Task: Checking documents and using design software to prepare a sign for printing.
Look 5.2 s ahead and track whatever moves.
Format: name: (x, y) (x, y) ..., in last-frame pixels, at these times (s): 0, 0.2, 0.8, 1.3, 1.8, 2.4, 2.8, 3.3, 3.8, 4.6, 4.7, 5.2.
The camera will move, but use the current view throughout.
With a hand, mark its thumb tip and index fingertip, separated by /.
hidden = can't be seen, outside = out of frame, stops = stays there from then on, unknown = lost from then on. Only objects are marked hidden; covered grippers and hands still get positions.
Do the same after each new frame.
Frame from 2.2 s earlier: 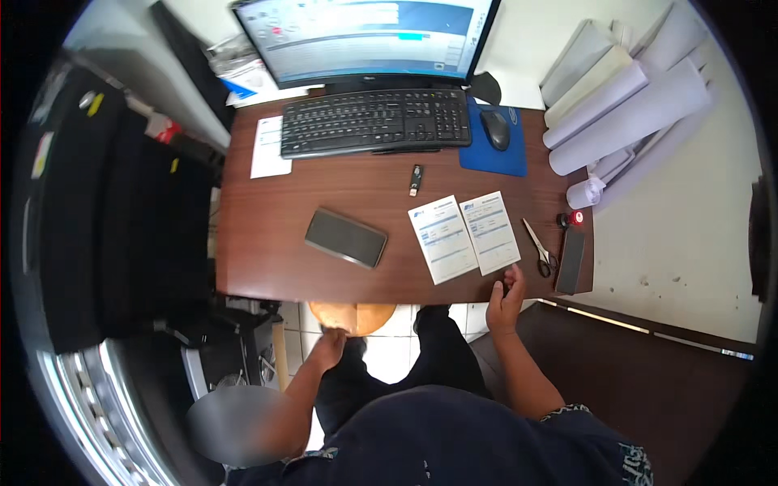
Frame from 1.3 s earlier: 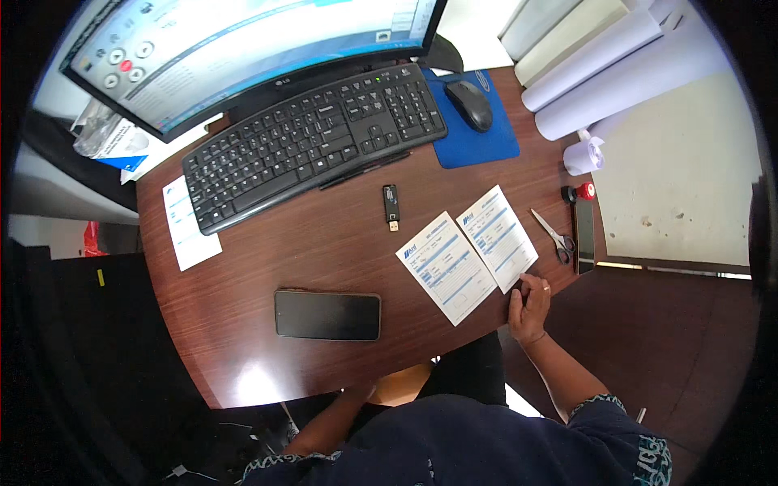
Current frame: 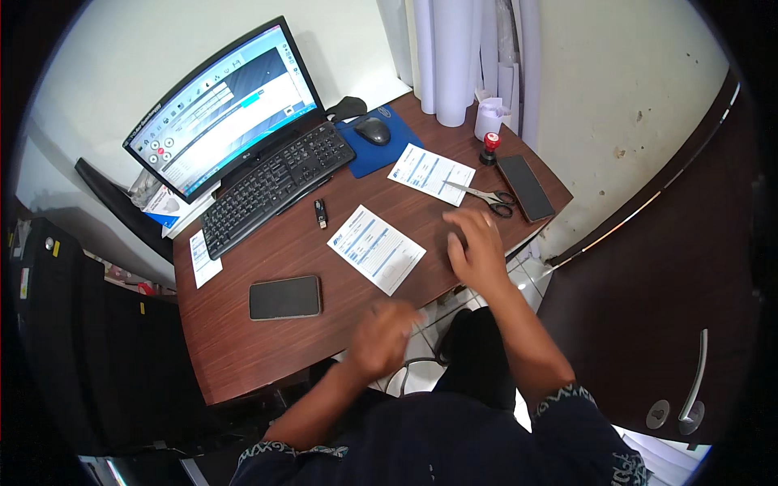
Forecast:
white and blue order form: (377, 249) (380, 249) (357, 261) stops
white and blue order form: (432, 174) (436, 174) (402, 204) (400, 215) stops
left hand: (404, 331)/(418, 320) (377, 284)/(389, 266) (277, 294)/(276, 270) (235, 314)/(231, 293) (482, 331)/(486, 288) (472, 268)/(483, 238) (464, 265)/(479, 237) (454, 267)/(465, 233) (454, 272)/(462, 236) (483, 282)/(492, 250) (490, 279)/(498, 249) (383, 285)/(366, 256)
right hand: (455, 243)/(449, 223) (439, 219)/(437, 195) (378, 245)/(373, 219) (337, 263)/(327, 252) (465, 339)/(469, 320) (573, 318)/(575, 303) (507, 261)/(506, 261) (467, 238)/(467, 237) (460, 233)/(462, 233) (467, 247)/(470, 238) (475, 258)/(480, 249) (459, 240)/(454, 217)

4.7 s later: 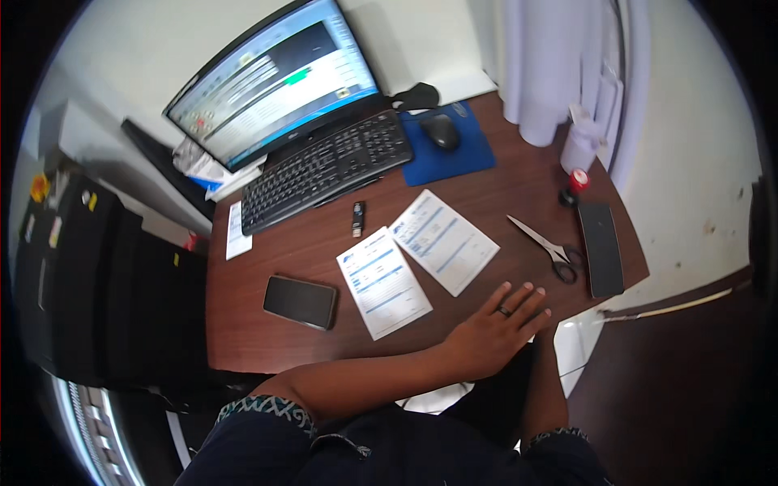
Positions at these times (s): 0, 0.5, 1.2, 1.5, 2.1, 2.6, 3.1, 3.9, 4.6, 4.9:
white and blue order form: (383, 282) (382, 278) (321, 317) stops
black smartphone: (300, 301) (300, 301) (268, 291) (277, 311) (269, 300) stops
black computer mouse: (440, 131) (440, 131) (440, 131) (449, 125) (461, 116) (448, 125) stops
left hand: (524, 339)/(545, 309) (406, 309)/(398, 272) (311, 330)/(319, 302) (276, 307)/(279, 272) (230, 229)/(231, 221) (232, 229)/(230, 215) (240, 224)/(239, 216) (247, 216)/(248, 214) (251, 215)/(251, 213) (258, 215)/(252, 211)
right hand: (527, 293)/(537, 284) (503, 288)/(505, 260) (428, 223)/(437, 195) (469, 127)/(473, 110) (456, 110)/(464, 101) (439, 126)/(440, 116) stops

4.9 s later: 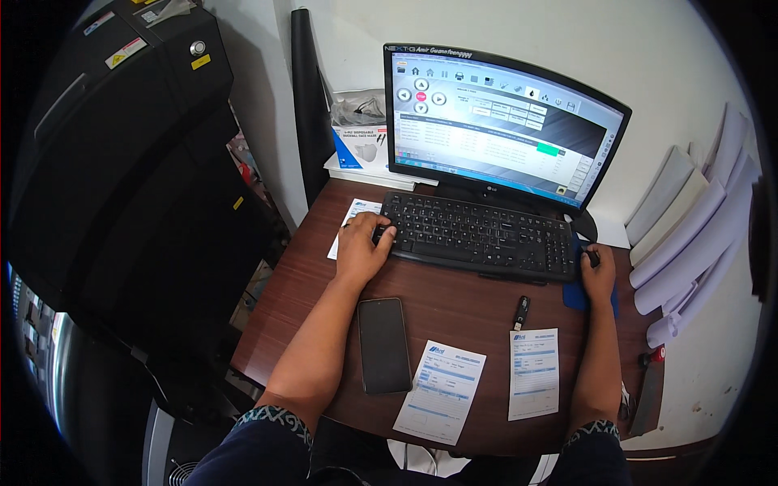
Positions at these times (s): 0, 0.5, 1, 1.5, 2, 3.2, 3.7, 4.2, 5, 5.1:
left hand: (391, 232)/(384, 223) (410, 255)/(386, 213) stops

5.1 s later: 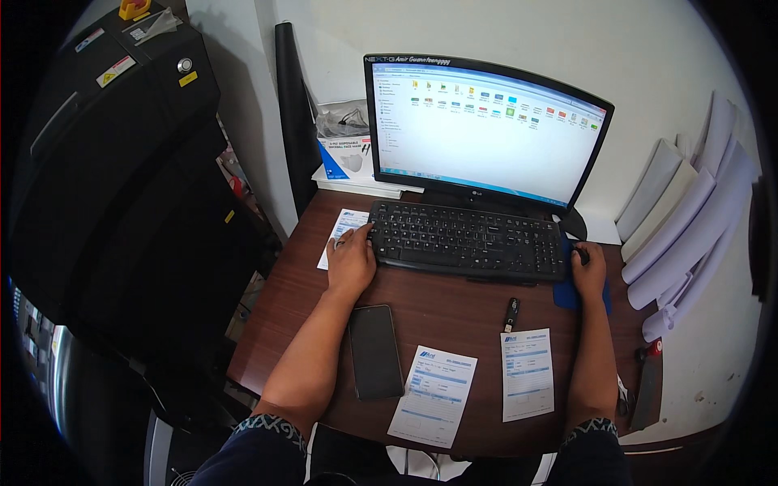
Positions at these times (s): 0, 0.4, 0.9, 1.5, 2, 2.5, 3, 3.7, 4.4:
left hand: (367, 245)/(368, 225) (367, 245)/(368, 227) (367, 245)/(369, 227) (367, 245)/(369, 228) (393, 252)/(369, 224) (400, 260)/(371, 225) (400, 260)/(373, 224) (394, 253)/(372, 224) (368, 246)/(369, 224)

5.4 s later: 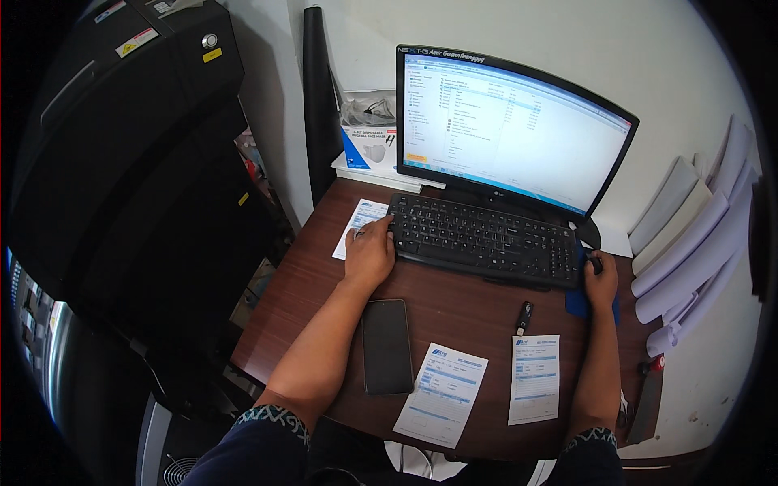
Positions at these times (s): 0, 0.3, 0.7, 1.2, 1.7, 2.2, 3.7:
left hand: (388, 236)/(388, 217) (389, 235)/(389, 217) (390, 235)/(389, 218) (390, 235)/(389, 218) (392, 235)/(389, 218) (419, 258)/(392, 217) (419, 258)/(395, 216)

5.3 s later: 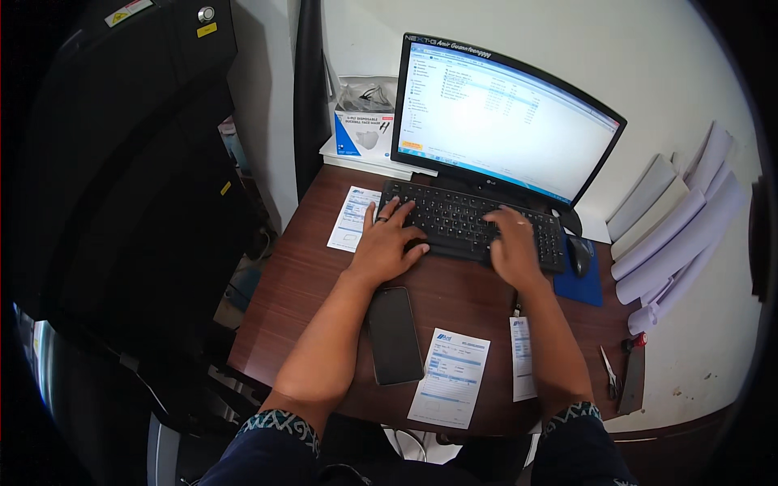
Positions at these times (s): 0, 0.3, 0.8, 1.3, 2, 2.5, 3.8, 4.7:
left hand: (420, 244)/(424, 226) (417, 224)/(400, 195) (407, 221)/(387, 198) (404, 220)/(384, 201) (402, 222)/(381, 202) (411, 235)/(383, 204) (416, 244)/(383, 201) (416, 244)/(383, 200)
right hand: (500, 240)/(490, 215) (596, 249)/(603, 237) (572, 249)/(576, 239) (570, 253)/(577, 238) stops

